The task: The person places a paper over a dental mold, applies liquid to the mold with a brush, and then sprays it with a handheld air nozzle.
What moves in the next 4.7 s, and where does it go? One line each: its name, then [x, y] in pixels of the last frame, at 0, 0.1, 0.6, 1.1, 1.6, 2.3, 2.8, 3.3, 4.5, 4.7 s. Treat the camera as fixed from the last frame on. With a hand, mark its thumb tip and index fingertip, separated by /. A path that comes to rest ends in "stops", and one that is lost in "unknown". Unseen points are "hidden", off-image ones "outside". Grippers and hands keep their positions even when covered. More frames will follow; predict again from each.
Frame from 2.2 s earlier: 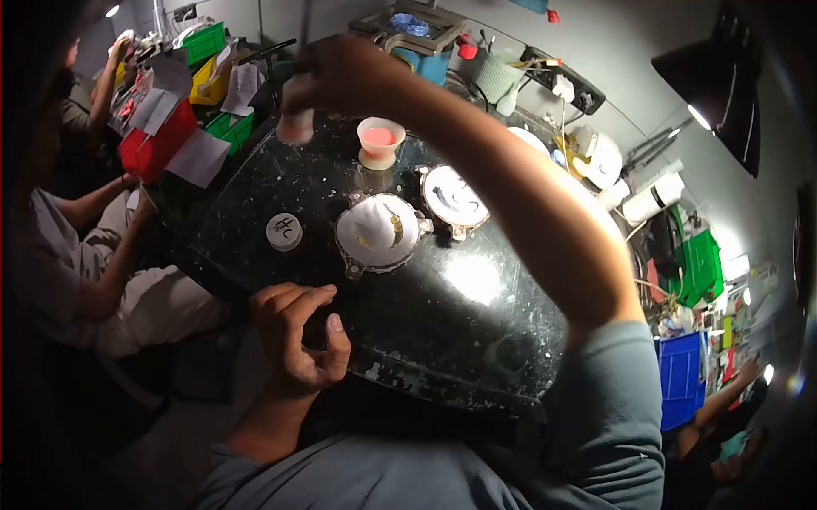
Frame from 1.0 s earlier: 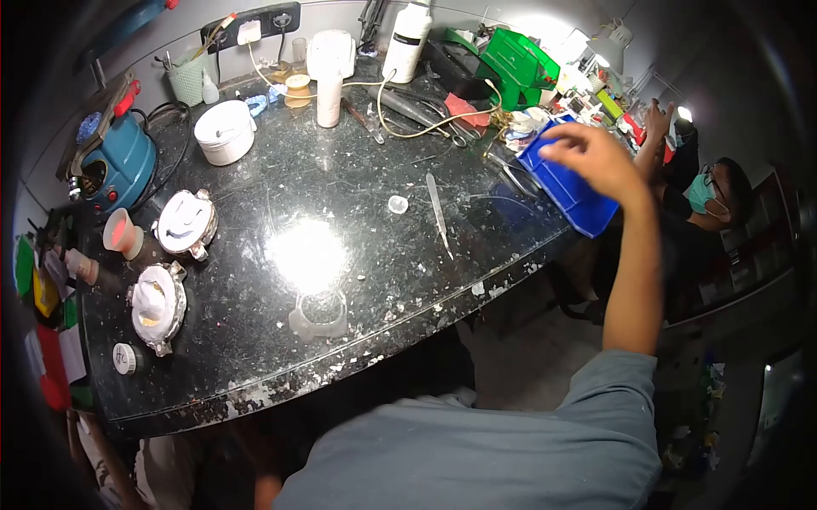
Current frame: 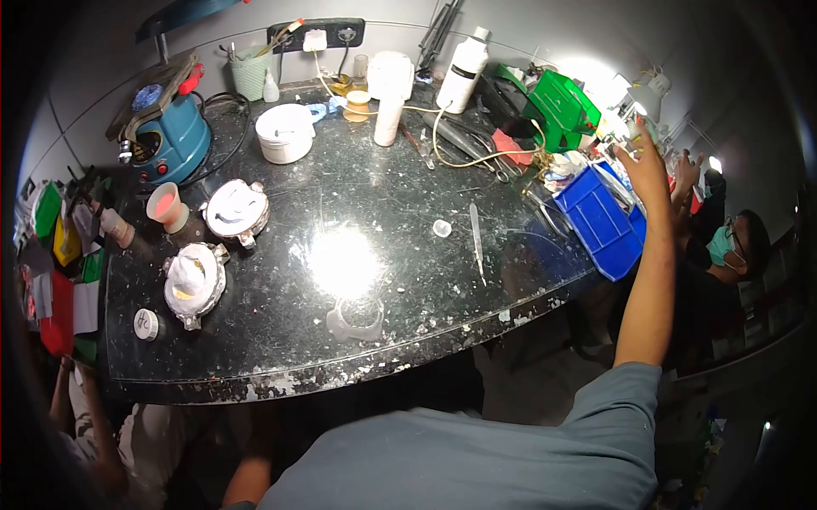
white paper sheet: hidden hidden hidden hidden hidden [336, 175] [303, 160] [163, 166] [165, 185] [165, 190]
left hand: [269, 396]/[266, 384] [271, 398]/[268, 385] [279, 388]/[278, 378] [272, 397]/[266, 385] [287, 425]/[277, 412] [335, 188]/[326, 142] [249, 144]/[256, 123] [119, 164]/[129, 167] [131, 185]/[129, 182] [133, 191]/[127, 190]
right hand: [615, 144]/[633, 123] [620, 128]/[653, 104] [590, 117]/[598, 102] [586, 100]/[591, 112] [609, 76]/[608, 78] [389, 176]/[386, 163] [364, 162]/[354, 155] [186, 159]/[195, 160] [182, 179]/[195, 186] [187, 181]/[207, 183]

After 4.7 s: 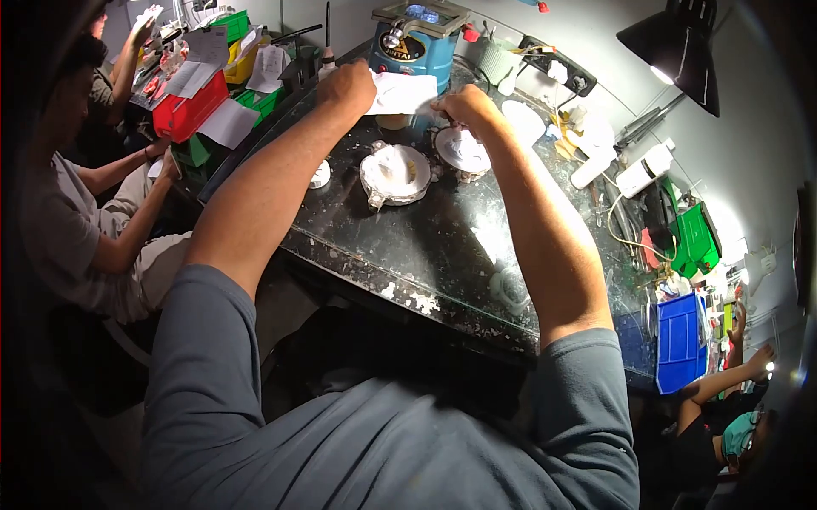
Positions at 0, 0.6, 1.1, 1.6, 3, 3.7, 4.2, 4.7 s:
left hand: [369, 72]/[358, 67] [372, 73]/[352, 68] [371, 84]/[355, 84] [371, 91]/[361, 86] [393, 87]/[389, 69] [396, 103]/[403, 74] [395, 108]/[405, 70] [396, 109]/[406, 78]
right hand: [432, 102]/[448, 117] [376, 103]/[377, 79] [365, 124]/[381, 79] [367, 131]/[384, 79] [409, 121]/[406, 85] [408, 116]/[403, 103] [410, 110]/[407, 103] [409, 105]/[407, 95]

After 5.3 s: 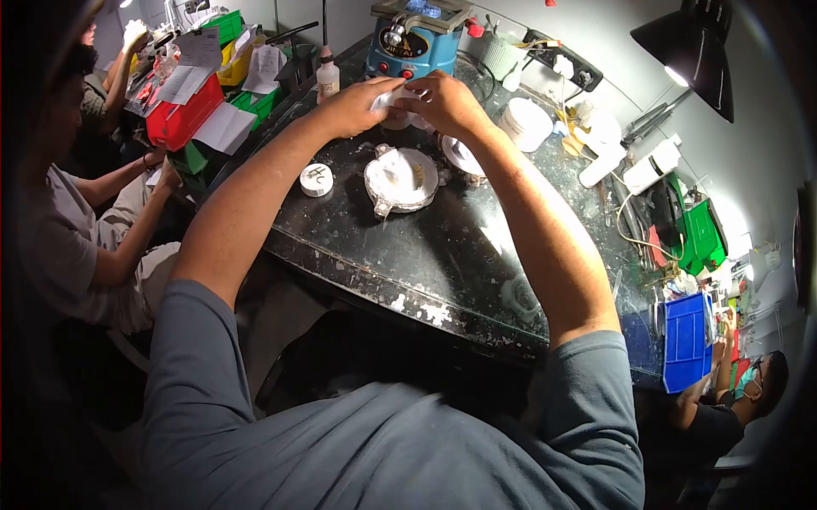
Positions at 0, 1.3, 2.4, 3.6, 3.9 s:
white paper sheet: [397, 99] [413, 105] [401, 101] stops
dental flask half with yellow teeth: [401, 180] [401, 180] [401, 180] [443, 218] [440, 231]
dental flask half with blue-gray cast: [462, 156] [462, 156] [462, 156] [529, 275] [527, 284]
left hand: [385, 108]/[405, 74] [419, 132]/[415, 79] [401, 104]/[408, 56] [457, 248]/[440, 165] [414, 281]/[438, 190]
right hand: [398, 102]/[409, 86] [562, 116]/[555, 94] [529, 178]/[543, 140] [520, 301]/[566, 244] [604, 276]/[613, 263]

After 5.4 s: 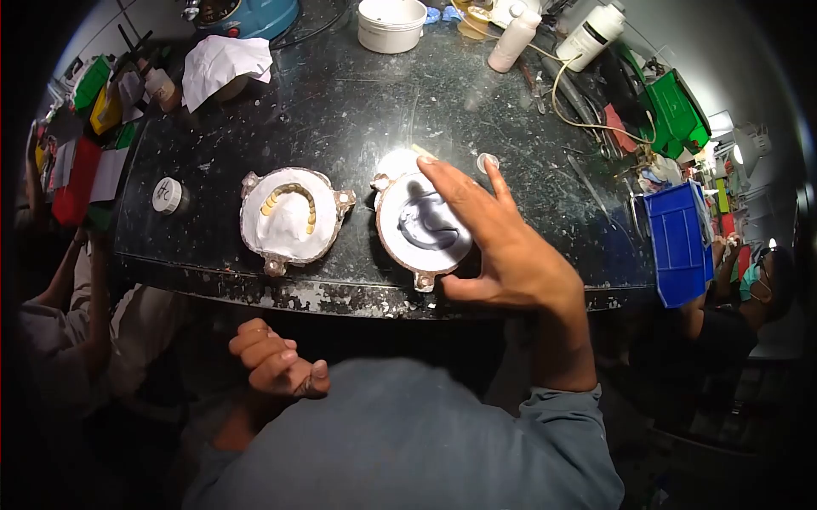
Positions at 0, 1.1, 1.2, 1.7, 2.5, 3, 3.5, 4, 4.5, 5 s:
small translucent bottle cap: [486, 163] [528, 153] [536, 147] [538, 118] [534, 7] [531, 12] [534, 16] stops
right hand: [441, 280]/[425, 160] [524, 131]/[513, 117] [532, 128]/[522, 108] [535, 124]/[531, 101] [540, 13]/outside [538, 15]/outside [540, 17]/[527, 2] stops

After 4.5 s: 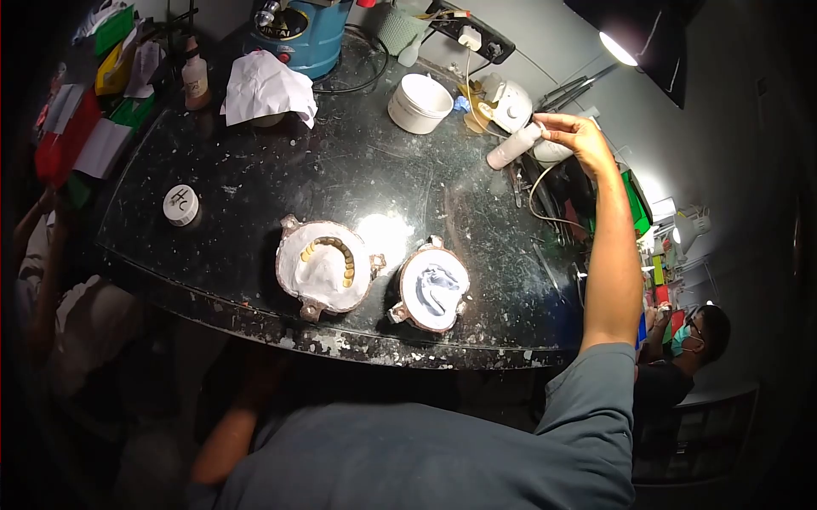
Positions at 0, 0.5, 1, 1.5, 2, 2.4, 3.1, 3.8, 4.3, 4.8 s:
small translucent bottle cap: [537, 129] [536, 130] [536, 134] [544, 125] [545, 194] hidden hidden [384, 62] [395, 64] [395, 64]
plastic bottle of pale pink powder: [512, 148] [512, 148] [513, 152] [518, 141] [500, 196] [495, 219] [461, 148] [373, 95] stops
gray handpiece with black hose: hidden hidden hidden hidden hidden [594, 222] [594, 222] [558, 192] [541, 180] [597, 96]
left hand: [290, 353]/[273, 325] [291, 354]/[274, 324] [290, 354]/[275, 325] [302, 387]/[287, 352] [524, 235]/[514, 182] [495, 225]/[511, 197] [468, 177]/[464, 142] [387, 101]/[379, 58] [380, 119]/[396, 77] [374, 122]/[394, 76]
right hand: [544, 131]/[536, 115] [542, 133]/[534, 117] [537, 135]/[537, 121] [544, 128]/[542, 114] [529, 210]/[545, 179] [538, 195]/[504, 221] [555, 193]/[498, 224] [543, 171]/[541, 164] [534, 182]/[545, 176] [605, 77]/[599, 79]

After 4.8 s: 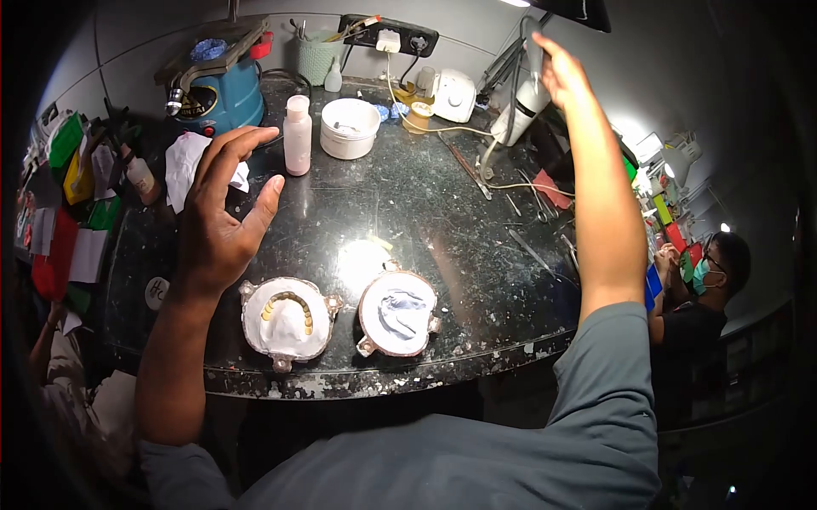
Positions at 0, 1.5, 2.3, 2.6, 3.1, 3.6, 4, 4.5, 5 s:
dental flask half with blue-gray cast: [398, 314] [398, 314] [398, 314] [398, 314] [398, 314] [396, 314] [435, 324] [461, 318] [461, 318]
small bottle with black-handled brush: [140, 177] [140, 177] [140, 177] [139, 177] [88, 201] [237, 272] [320, 276] [412, 231] [354, 204]
gray handpiece with black hose: [531, 54] [434, 61] [434, 61] [434, 61] [434, 61] [434, 61] hidden hidden hidden
left hand: [273, 180]/[273, 131] [277, 187]/[280, 149] [42, 194]/[44, 152] [150, 188]/[128, 170] [113, 201]/[103, 189] [269, 300]/[257, 264] [345, 301]/[331, 259] [388, 237]/[413, 195] [359, 239]/[356, 185]
right hand: [532, 31]/[529, 35] [498, 155]/[494, 174] [451, 423]/[456, 413] [447, 404]/[451, 390] [429, 431]/[415, 408] [378, 360]/[407, 255] [420, 363]/[455, 270] [477, 235]/[469, 206] [427, 238]/[435, 196]

